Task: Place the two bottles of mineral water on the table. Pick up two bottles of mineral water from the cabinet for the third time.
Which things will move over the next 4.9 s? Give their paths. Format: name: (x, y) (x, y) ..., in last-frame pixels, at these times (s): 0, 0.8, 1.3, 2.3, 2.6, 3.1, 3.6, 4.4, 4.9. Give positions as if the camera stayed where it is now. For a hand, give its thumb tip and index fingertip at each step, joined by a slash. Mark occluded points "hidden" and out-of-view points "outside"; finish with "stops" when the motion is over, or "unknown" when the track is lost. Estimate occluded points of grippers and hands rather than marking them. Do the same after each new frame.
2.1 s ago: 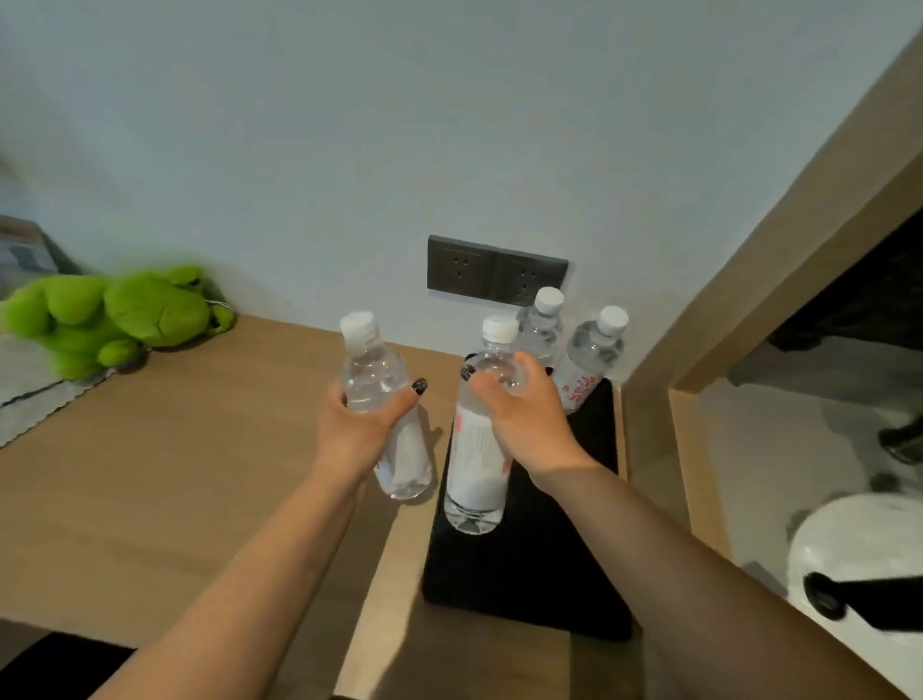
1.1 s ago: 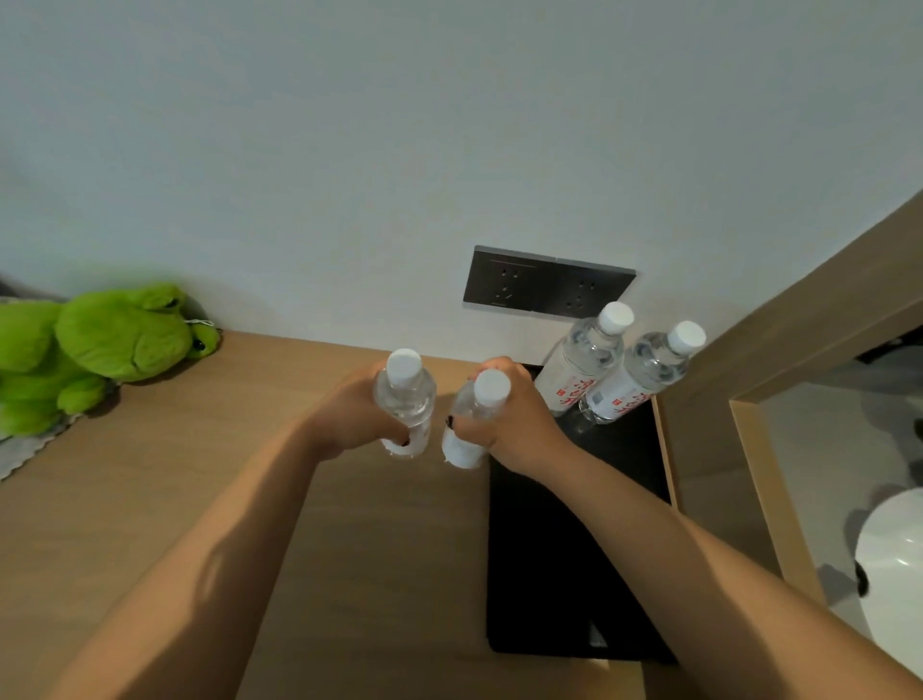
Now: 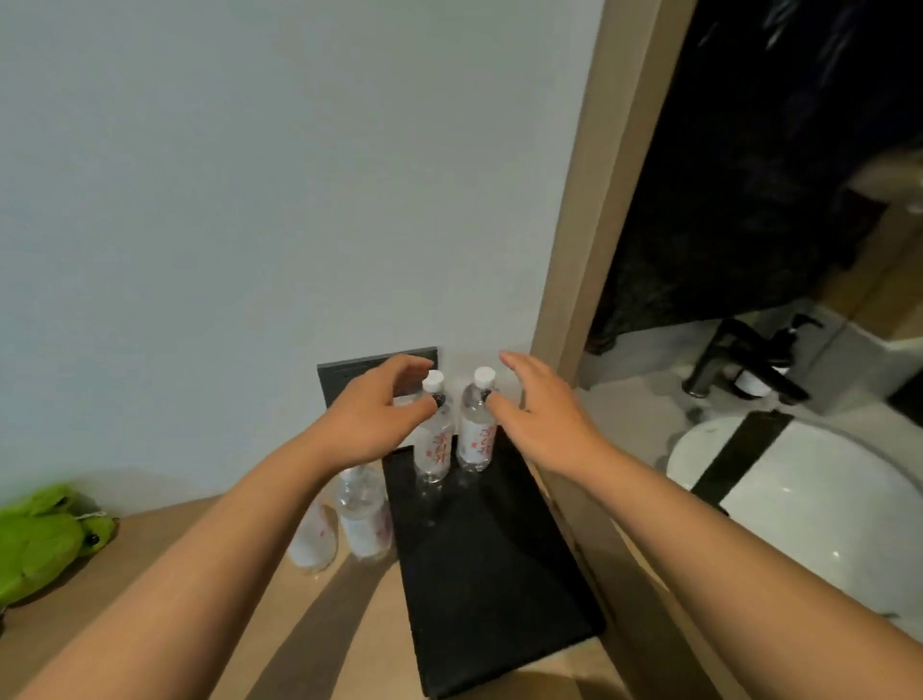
left hand: (437, 399)/(436, 361) (818, 575)/(813, 527) outside outside outside unknown
right hand: (488, 387)/(499, 342) (831, 566)/(834, 513) outside outside outside outside outside outside outside

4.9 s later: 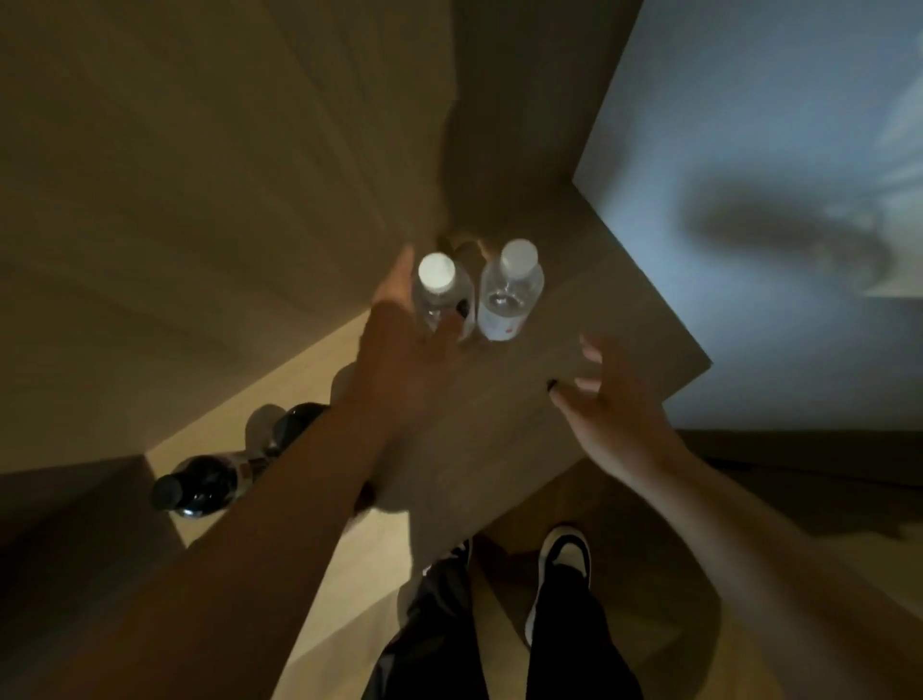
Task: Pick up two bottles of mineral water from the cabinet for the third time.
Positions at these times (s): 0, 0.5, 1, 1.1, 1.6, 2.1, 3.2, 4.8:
clear water bottle with white cap: (443, 299) (436, 306) (453, 303) (470, 315) (593, 380) (627, 397) (763, 387) hidden
left hand: (466, 307)/(412, 246) (432, 271)/(416, 253) (422, 221)/(410, 235) (437, 238)/(431, 248) (502, 291)/(469, 257) (518, 306)/(502, 291) unknown
right hand: (546, 374)/(580, 319) (590, 303)/(622, 248) (444, 380)/(467, 313) (451, 389)/(476, 320) (549, 418)/(576, 390) (586, 424)/(618, 397) unknown

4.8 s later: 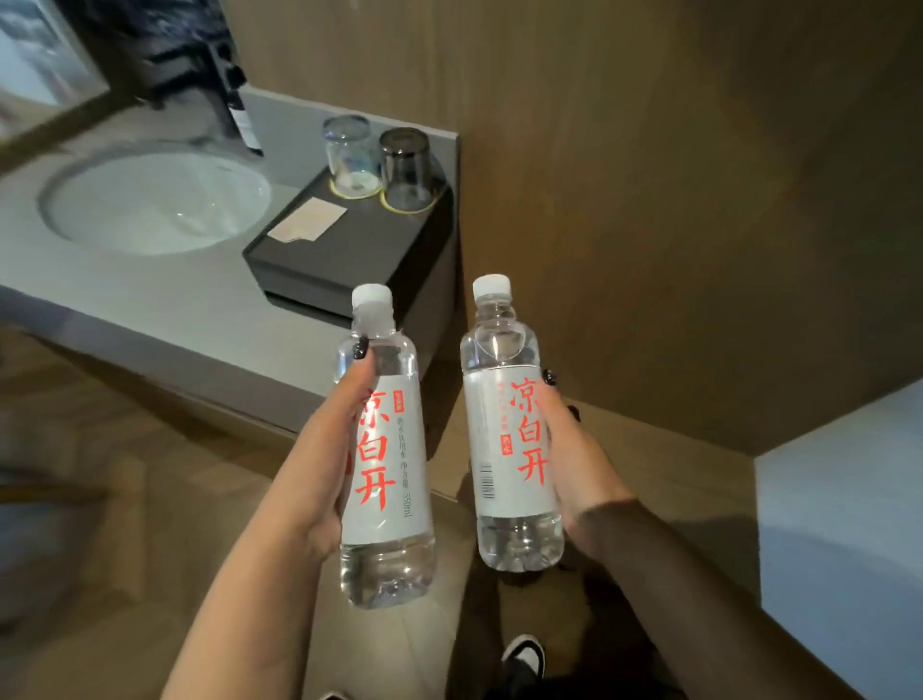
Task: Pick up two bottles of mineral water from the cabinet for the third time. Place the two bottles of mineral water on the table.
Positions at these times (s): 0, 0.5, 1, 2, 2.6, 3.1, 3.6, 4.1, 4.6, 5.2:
clear water bottle with white cap: (509, 429) (302, 385) (110, 345) outside outside outside outside outside outside outside
clear water bottle with white cap: (382, 450) (122, 396) outside outside outside outside outside outside outside outside

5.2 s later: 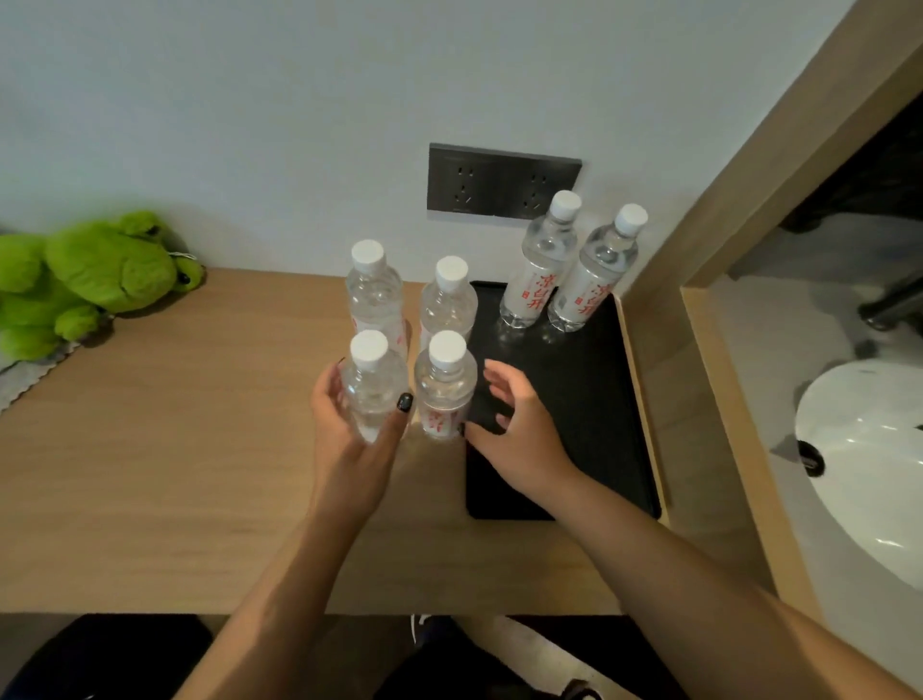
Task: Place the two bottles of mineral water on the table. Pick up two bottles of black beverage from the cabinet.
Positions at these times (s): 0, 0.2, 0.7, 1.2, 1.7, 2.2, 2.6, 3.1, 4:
left hand: (408, 402)/(341, 359) (399, 402)/(324, 364) (798, 587)/(756, 498) outside outside outside outside outside outside
right hand: (457, 422)/(482, 360) (539, 408)/(561, 357) (839, 585)/(841, 522) outside outside outside outside outside outside

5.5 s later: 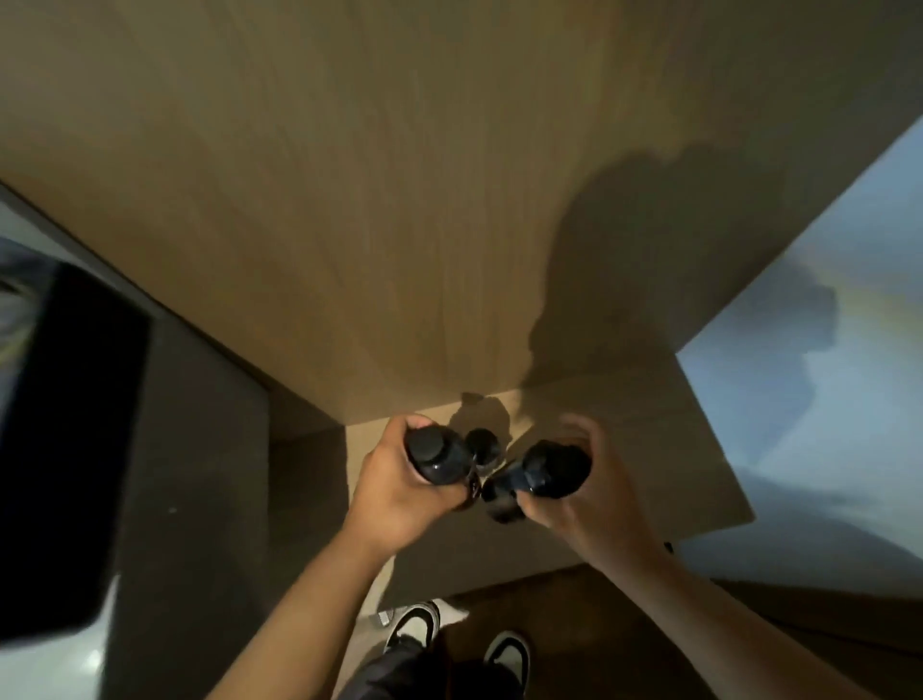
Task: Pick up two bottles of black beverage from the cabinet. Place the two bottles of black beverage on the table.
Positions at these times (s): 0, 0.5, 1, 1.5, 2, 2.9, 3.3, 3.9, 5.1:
black beverage bottle: (444, 460) (380, 456) hidden hidden hidden hidden hidden hidden hidden
black beverage bottle: (537, 478) (684, 470) hidden hidden hidden hidden hidden hidden outside
left hand: (464, 494)/(439, 436) (417, 479)/(398, 418) unknown
right hand: (513, 505)/(549, 424) (686, 436)/(809, 222) unknown

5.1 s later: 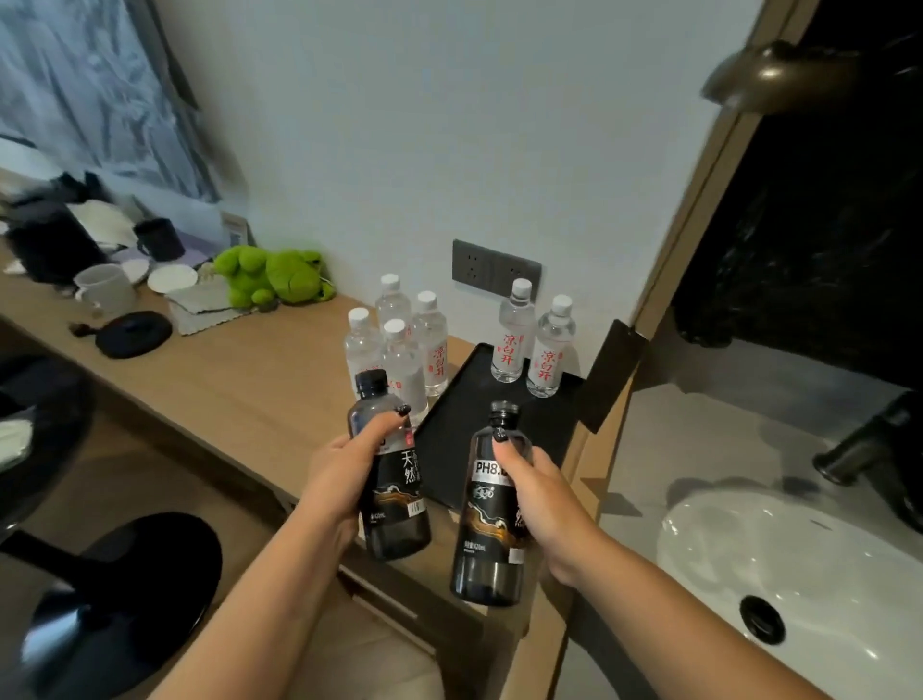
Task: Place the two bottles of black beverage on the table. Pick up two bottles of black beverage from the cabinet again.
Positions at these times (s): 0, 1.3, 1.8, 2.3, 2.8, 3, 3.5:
black beverage bottle: (387, 468) (323, 375) (316, 370) (309, 383) hidden hidden hidden
black beverage bottle: (493, 507) (373, 409) (370, 417) (370, 417) hidden hidden hidden
left hand: (405, 419)/(400, 433) (346, 404)/(338, 372) (338, 378)/(338, 346) (448, 466)/(466, 415) outside outside outside
right hand: (492, 436)/(493, 444) (338, 411)/(380, 396) (369, 428)/(406, 394) (465, 505)/(511, 455) outside outside unknown

